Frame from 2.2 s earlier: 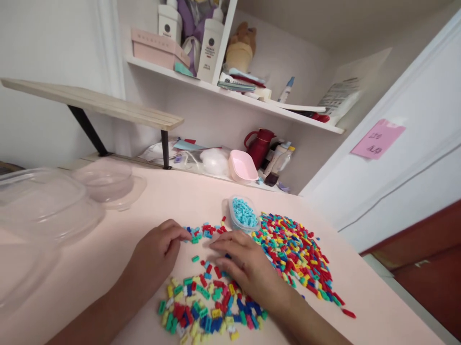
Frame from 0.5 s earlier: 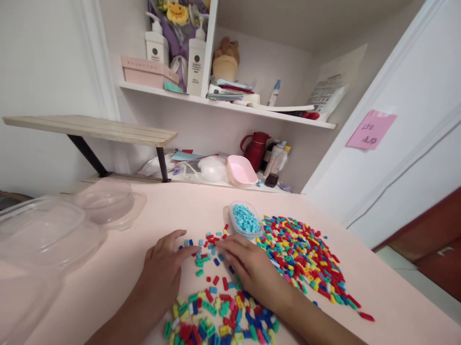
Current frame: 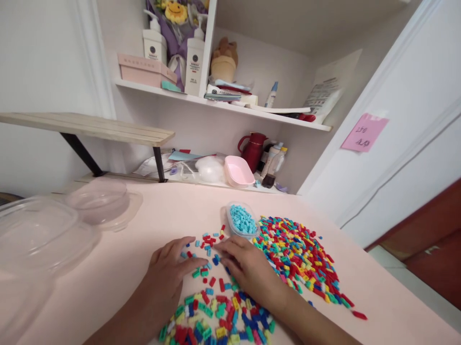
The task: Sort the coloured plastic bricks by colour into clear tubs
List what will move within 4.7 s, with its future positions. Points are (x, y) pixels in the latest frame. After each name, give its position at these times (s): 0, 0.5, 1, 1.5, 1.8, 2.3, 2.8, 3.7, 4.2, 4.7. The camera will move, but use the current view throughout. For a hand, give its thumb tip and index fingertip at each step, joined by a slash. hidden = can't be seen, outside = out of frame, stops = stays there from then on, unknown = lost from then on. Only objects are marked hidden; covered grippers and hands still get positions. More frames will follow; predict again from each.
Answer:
light blue brick: hidden hidden hidden (212, 262) (230, 238) hidden hidden hidden hidden hidden
light blue brick: hidden hidden hidden (226, 261) (226, 261) (226, 261) (211, 277) hidden hidden hidden
left hand: (176, 274)/(205, 264) (171, 259)/(190, 256) (169, 252)/(186, 255) (171, 253)/(185, 257) (171, 251)/(184, 256) (171, 249)/(183, 256) (171, 253)/(185, 259) stops
right hand: (226, 260)/(213, 250) (223, 265)/(211, 260) (224, 262)/(213, 259) (218, 260)/(210, 261) (237, 241)/(228, 238) (237, 252)/(225, 249) (214, 276)/(209, 280) (229, 275)/(203, 274) (223, 271)/(209, 266) (225, 265)/(213, 262)

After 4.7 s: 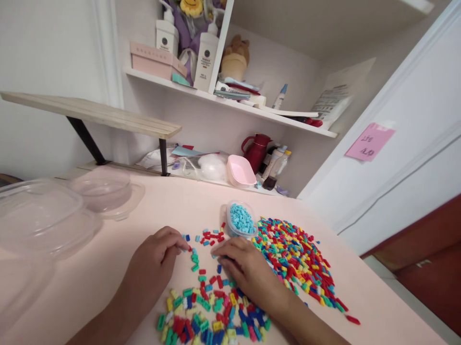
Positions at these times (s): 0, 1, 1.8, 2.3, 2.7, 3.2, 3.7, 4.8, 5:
light blue brick: hidden hidden hidden (206, 253) (212, 257) (212, 258) (222, 251) hidden hidden
dark blue brick: (187, 238) (187, 238) (183, 242) stops
left hand: (174, 246)/(186, 253) (167, 246)/(180, 251) (174, 257)/(195, 251) (176, 263)/(202, 252) (172, 254)/(192, 253) (178, 263)/(201, 263) (173, 251)/(191, 252) (171, 240)/(185, 244) (171, 240)/(184, 244)
right hand: (224, 260)/(213, 257) (258, 222)/(254, 221) (225, 258)/(214, 257) (225, 258)/(208, 248) (222, 261)/(212, 257) (219, 260)/(208, 256) (231, 249)/(221, 250) (244, 239)/(235, 238) (230, 261)/(211, 253)

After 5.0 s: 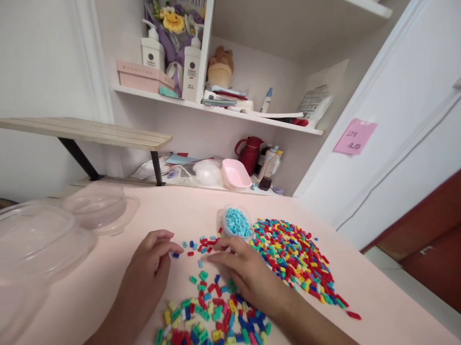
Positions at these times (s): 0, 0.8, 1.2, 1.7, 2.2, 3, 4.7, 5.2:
light blue brick: (200, 264) (213, 266) (213, 264) (216, 266) (231, 250) (240, 239) hidden hidden
left hand: (166, 251)/(180, 254) (166, 252)/(180, 255) (166, 252)/(180, 256) (163, 251)/(177, 256) (164, 250)/(174, 254) (161, 249)/(169, 253) unknown
right hand: (227, 268)/(207, 261) (221, 268)/(210, 266) (218, 271)/(209, 261) (217, 272)/(214, 267) (229, 253)/(233, 249) (242, 240)/(239, 236) (257, 218)/(253, 217) (235, 256)/(223, 252)

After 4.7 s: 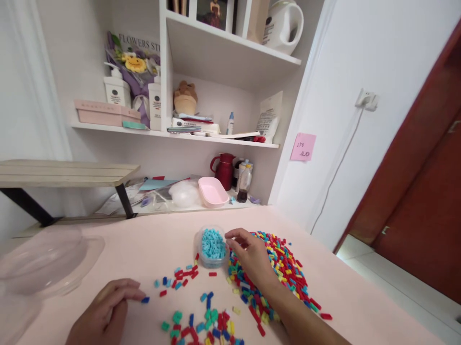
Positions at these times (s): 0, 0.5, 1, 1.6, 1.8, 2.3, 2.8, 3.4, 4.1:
light blue brick: hidden hidden hidden hidden hidden hidden hidden (170, 289) (177, 296)
right hand: (228, 239)/(225, 238) (211, 285)/(199, 284) (211, 290)/(202, 289) (204, 288)/(194, 272) (203, 290)/(191, 282) (200, 293)/(184, 275) (203, 293)/(185, 278) (205, 303)/(183, 295) (202, 292)/(185, 279)

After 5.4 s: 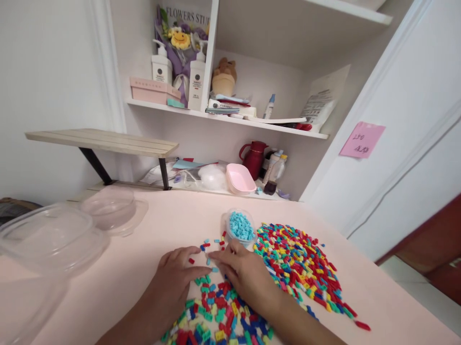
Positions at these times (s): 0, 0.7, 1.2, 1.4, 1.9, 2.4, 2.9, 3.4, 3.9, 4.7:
light blue brick: (215, 269) (215, 269) (215, 269) (215, 270) (248, 228) hidden hidden hidden hidden hidden
left hand: (182, 279)/(209, 272) (180, 265)/(195, 265) (180, 264)/(194, 265) (179, 264)/(194, 265) (179, 263)/(192, 267) (175, 275)/(202, 244) (177, 266)/(193, 267) (173, 263)/(195, 244) (175, 256)/(190, 253) (176, 255)/(191, 258)
right hand: (222, 264)/(208, 258) (235, 248)/(228, 251) (224, 267)/(215, 263) (221, 269)/(213, 267) (252, 230)/(244, 221) (229, 258)/(218, 239) (222, 257)/(209, 252) (218, 256)/(206, 241) (224, 252)/(216, 253) (222, 259)/(212, 258)

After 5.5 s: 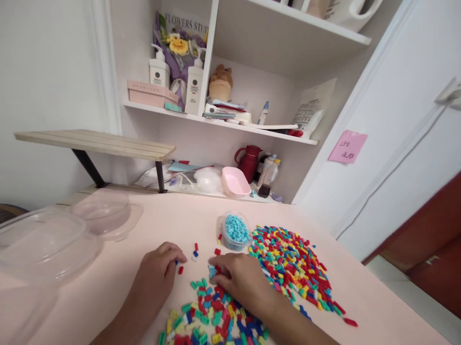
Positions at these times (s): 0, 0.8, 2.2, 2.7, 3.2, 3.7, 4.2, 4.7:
pile of mixed-colour bricks: (212, 316) (212, 316) (212, 316) (212, 316) (212, 316) (212, 316) (249, 304) (270, 302)
left hand: (172, 260)/(185, 266) (171, 261)/(182, 267) (170, 258)/(181, 264) (166, 253)/(175, 256) (173, 251)/(176, 244) outside/(166, 286) (240, 329)/(233, 262) (236, 274)/(238, 255)
right hand: (215, 278)/(209, 266) (216, 279)/(215, 276) (210, 274)/(201, 269) (261, 221)/(250, 212) (295, 214)/(284, 208) (331, 209)/(314, 200) (344, 207)/(326, 199) (322, 209)/(303, 202)

